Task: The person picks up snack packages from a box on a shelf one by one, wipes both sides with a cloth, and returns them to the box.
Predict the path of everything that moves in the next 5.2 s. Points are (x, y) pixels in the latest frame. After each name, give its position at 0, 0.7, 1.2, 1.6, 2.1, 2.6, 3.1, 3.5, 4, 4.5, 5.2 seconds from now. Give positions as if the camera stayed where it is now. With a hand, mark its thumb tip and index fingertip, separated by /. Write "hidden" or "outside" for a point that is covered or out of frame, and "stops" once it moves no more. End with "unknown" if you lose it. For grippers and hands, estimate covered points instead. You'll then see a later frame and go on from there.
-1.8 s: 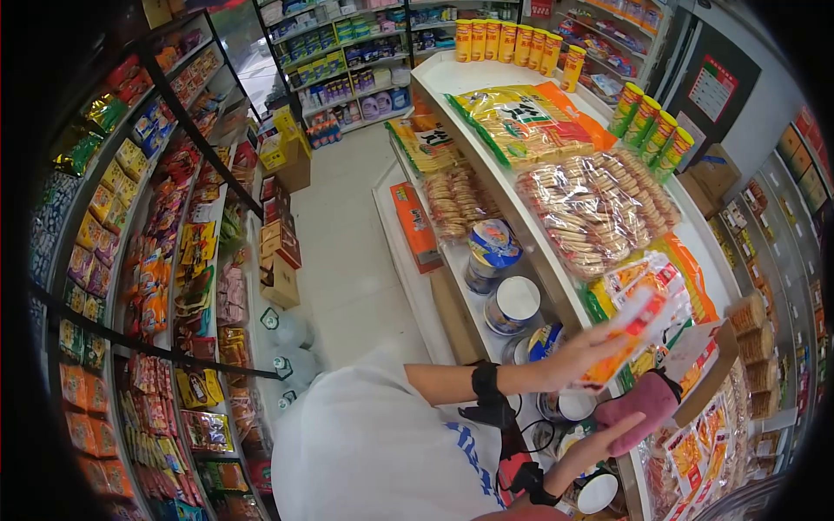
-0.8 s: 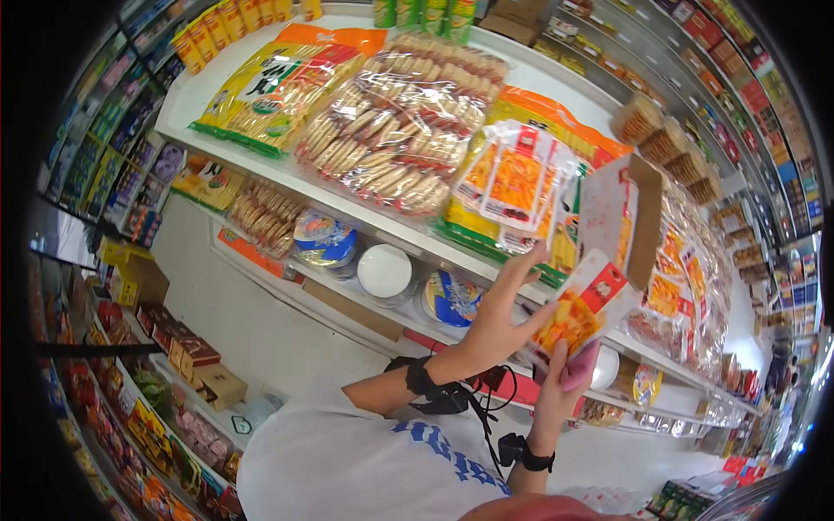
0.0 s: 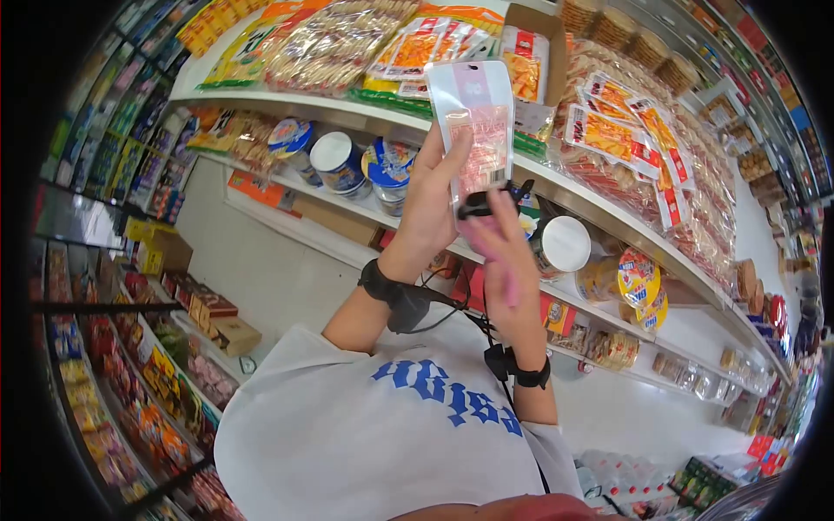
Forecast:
pink cloth with black trim: (493, 242) (572, 288) (523, 273) (521, 254) (569, 209) (558, 245) (561, 250) (514, 246) (435, 157) (434, 179) (434, 159)
white, red and orange snack packet: (474, 137) (516, 192) (540, 162) (563, 171) (639, 131) stops
white, red and orange snack packet: (524, 65) (524, 65) (524, 65) (524, 65) (526, 70) (528, 74) (533, 157) (474, 161) (485, 135) (415, 128) (514, 155)
left hand: (462, 127)/(475, 108) (547, 215)/(543, 174) (553, 219)/(555, 229) (483, 173)/(492, 174) (521, 59)/(519, 37) (530, 85)/(536, 58) (542, 169)/(569, 113) (477, 147)/(499, 116) (431, 131)/(499, 133) (405, 91)/(441, 77) (441, 148)/(496, 160)
right hand: (489, 256)/(485, 213) (560, 268)/(567, 230) (512, 269)/(538, 223) (517, 229)/(540, 208) (589, 191)/(593, 183) (585, 240)/(588, 225) (564, 249)/(585, 232) (491, 215)/(514, 204) (418, 167)/(465, 116) (438, 182)/(442, 153) (411, 174)/(457, 123)

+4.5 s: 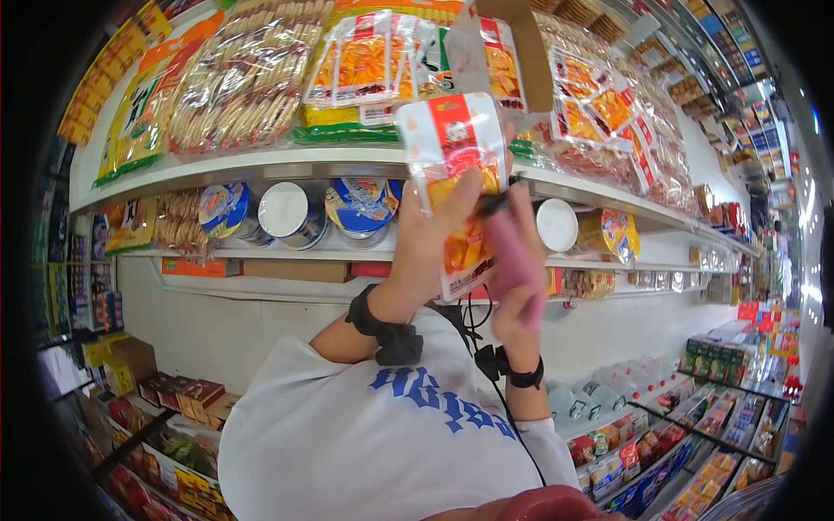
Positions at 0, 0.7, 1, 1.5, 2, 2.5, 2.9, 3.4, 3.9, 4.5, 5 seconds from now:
pink cloth with black trim: (513, 258) (531, 248) (546, 210) (532, 236) (549, 255) (552, 233) (577, 238) (565, 220) (584, 272) (599, 273) (585, 285)
white, red and orange snack packet: (459, 193) (541, 185) (499, 195) (483, 178) (505, 189) (536, 156) (513, 165) (592, 104) stops
white, red and orange snack packet: (500, 63) (500, 63) (500, 63) (500, 63) (500, 63) (500, 63) (500, 63) (500, 63) (501, 63) (601, 204) (541, 213)
left hand: (473, 164)/(481, 121) (487, 206)/(529, 195) (500, 169)/(535, 180) (457, 128)/(506, 143) (488, 143)/(518, 161) (563, 212)/(559, 212) (520, 158)/(523, 159) (514, 66)/(519, 35) (489, 102)/(508, 51) (587, 217)/(636, 185) (524, 228)/(511, 175)
right hand: (536, 269)/(496, 214) (522, 278)/(529, 189) (532, 225)/(543, 168) (539, 230)/(528, 199) (520, 243)/(538, 197) (540, 236)/(564, 187) (560, 224)/(569, 193) (585, 207)/(571, 187) (603, 265)/(589, 243) (617, 284)/(605, 252) (570, 275)/(581, 239)

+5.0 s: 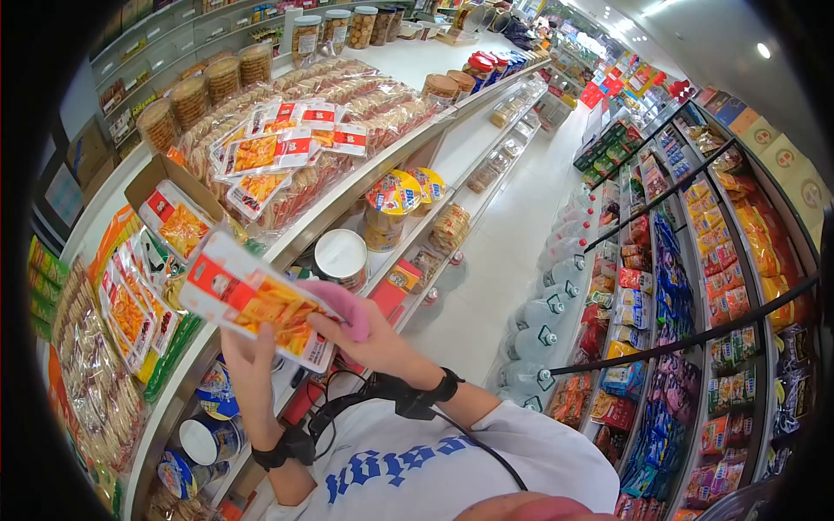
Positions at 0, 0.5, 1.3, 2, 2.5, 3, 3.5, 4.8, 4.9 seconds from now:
pink cloth with black trim: (336, 307) (285, 346) (309, 291) (239, 297) (301, 321) (331, 306) (312, 127) (358, 202) (365, 201)
white, red and orange snack packet: (261, 303) (257, 284) (236, 301) (289, 331) (243, 275) (273, 268) (299, 119) (244, 142) (244, 142)
white, red and orange snack packet: (177, 221) (177, 221) (177, 221) (177, 221) (177, 221) (177, 221) (177, 221) (296, 238) (285, 237)
left hand: (266, 324)/(235, 296) (245, 327)/(260, 292) (186, 320)/(200, 292) (223, 316)/(245, 271) (184, 306)/(193, 270) (208, 303)/(207, 267) (199, 288)/(197, 277) (355, 202)/(298, 163) (333, 199)/(258, 188)
right hand: (310, 321)/(299, 285) (291, 369)/(277, 303) (319, 269)/(294, 268) (239, 314)/(216, 263) (306, 317)/(285, 292) (305, 319)/(299, 275) (305, 134)/(302, 116) (360, 219)/(330, 205) (352, 204)/(325, 191)

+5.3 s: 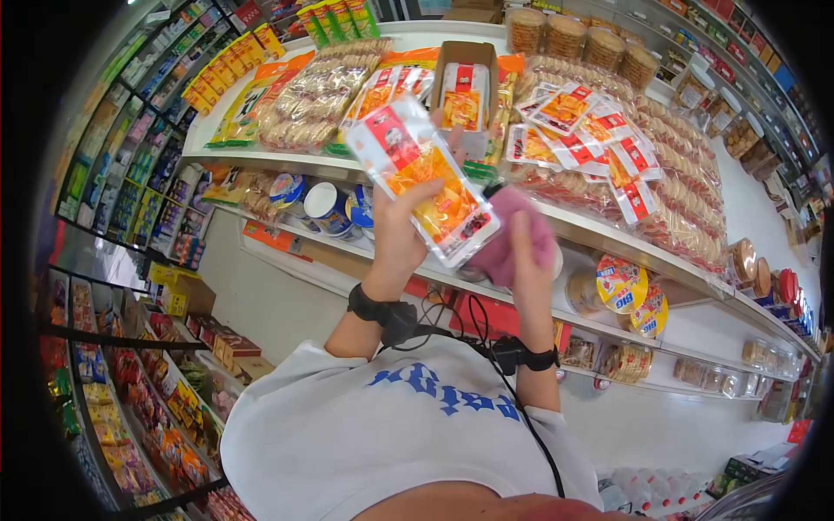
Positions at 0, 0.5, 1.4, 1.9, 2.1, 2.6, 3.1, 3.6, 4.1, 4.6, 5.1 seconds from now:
pink cloth with black trim: (516, 234) (351, 165) (469, 234) (475, 270) (480, 211) (402, 238) (560, 151) (557, 242) (556, 254) (457, 256) (433, 234)
white, red and orange snack packet: (424, 182) (381, 247) (397, 161) (477, 180) (447, 179) (373, 179) (585, 92) (586, 123) stops
white, red and orange snack packet: (461, 99) (461, 99) (461, 99) (461, 99) (461, 99) (461, 99) (461, 99) (465, 96) (461, 73) (418, 209) (372, 184)
left hand: (444, 179)/(420, 115) (344, 181)/(395, 165) (351, 137)/(376, 116) (453, 173)/(489, 160) (454, 206)/(483, 195) (317, 148)/(357, 120) (371, 145)/(388, 131) (469, 125)/(468, 99) (456, 81)/(457, 57) (404, 182)/(366, 144) (333, 155)/(371, 132)
right hand: (518, 216)/(508, 207) (337, 181)/(351, 136) (459, 248)/(453, 218) (464, 297)/(476, 235) (462, 226)/(471, 170) (398, 245)/(401, 207) (559, 144)/(579, 115) (571, 240)/(577, 213) (579, 254)/(577, 233) (445, 227)/(453, 200) (412, 238)/(429, 197)

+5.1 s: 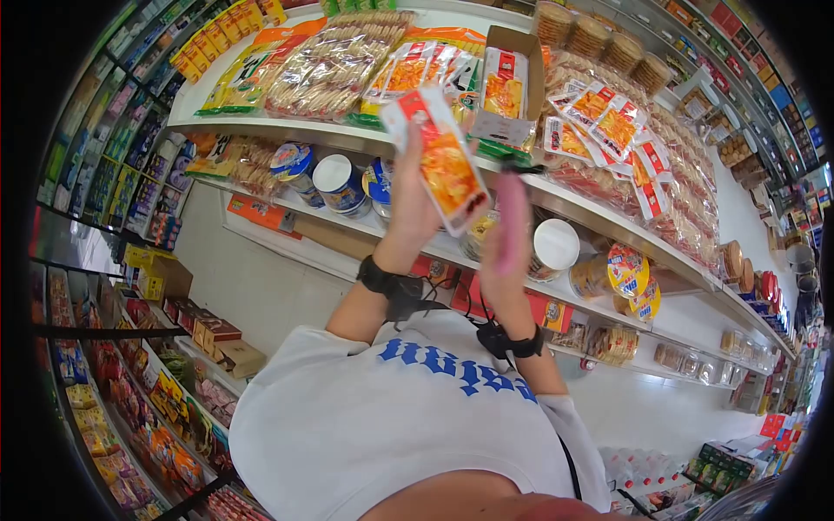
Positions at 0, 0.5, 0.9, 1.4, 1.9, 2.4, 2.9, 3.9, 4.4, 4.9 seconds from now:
pink cloth with black trim: (511, 218) (498, 177) (525, 189) (482, 202) (455, 219) (543, 219) (627, 207) (608, 148) (626, 247) (614, 250)
white, red and orange snack packet: (438, 160) (479, 237) (456, 156) (506, 145) (431, 136) (504, 144) (637, 122) (624, 121) (622, 128) (622, 128)
white, red and orange snack packet: (504, 86) (504, 86) (504, 86) (504, 86) (504, 86) (504, 86) (504, 86) (504, 86) (504, 85) (549, 80)
left hand: (409, 124)/(441, 105) (446, 151)/(498, 150) (435, 117)/(464, 103) (438, 146)/(504, 130) (396, 117)/(434, 111) (451, 146)/(442, 113) (375, 159)/(386, 154) (423, 128)/(443, 136) (515, 111)/(523, 59) (556, 84)/(568, 37)
right hand: (490, 221)/(507, 181) (483, 189)/(472, 153) (505, 199)/(509, 168) (467, 225)/(480, 160) (455, 239)/(440, 205) (521, 206)/(547, 168) (615, 193)/(634, 171) (615, 159)/(627, 129) (636, 252)/(640, 237) (627, 256)/(624, 236)

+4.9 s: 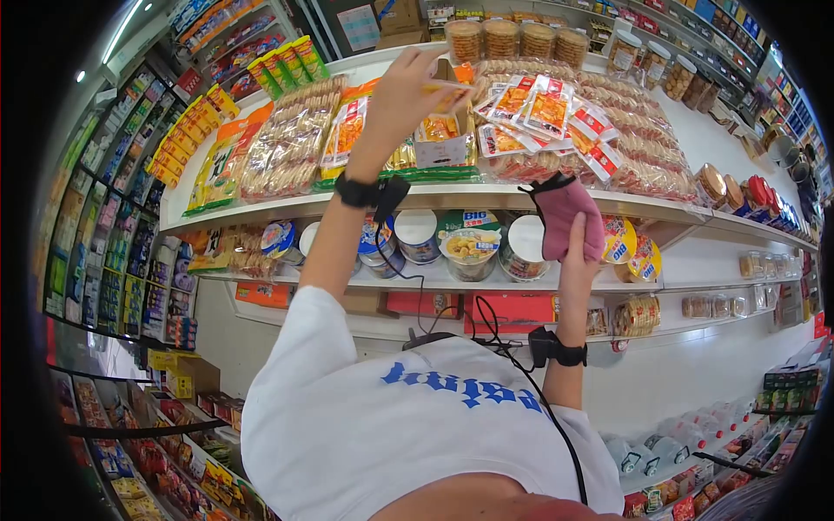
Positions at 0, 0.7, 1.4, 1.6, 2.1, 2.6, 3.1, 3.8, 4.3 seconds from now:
pink cloth with black trim: (568, 218) (467, 253) (438, 162) (414, 207) (491, 211) (438, 172) (393, 225) (521, 181) (473, 222)
white, red and orange snack packet: (443, 95) (393, 193) (457, 247) (398, 169) (436, 188) (432, 233) (380, 173) (445, 210) (408, 189)
left hand: (454, 95)/(447, 51) (391, 182)/(379, 160) (424, 203)/(431, 161) (372, 180)/(404, 157) (428, 167)/(389, 141) (407, 186)/(448, 165) (358, 183)/(363, 152) (442, 210)/(436, 180) (378, 172)/(406, 156)
right hand: (580, 217)/(574, 201) (445, 232)/(447, 208) (430, 172)/(413, 138) (412, 230)/(391, 196) (476, 222)/(471, 211) (437, 188)/(435, 142) (392, 249)/(388, 195) (548, 177)/(546, 155) (468, 221)/(457, 207)

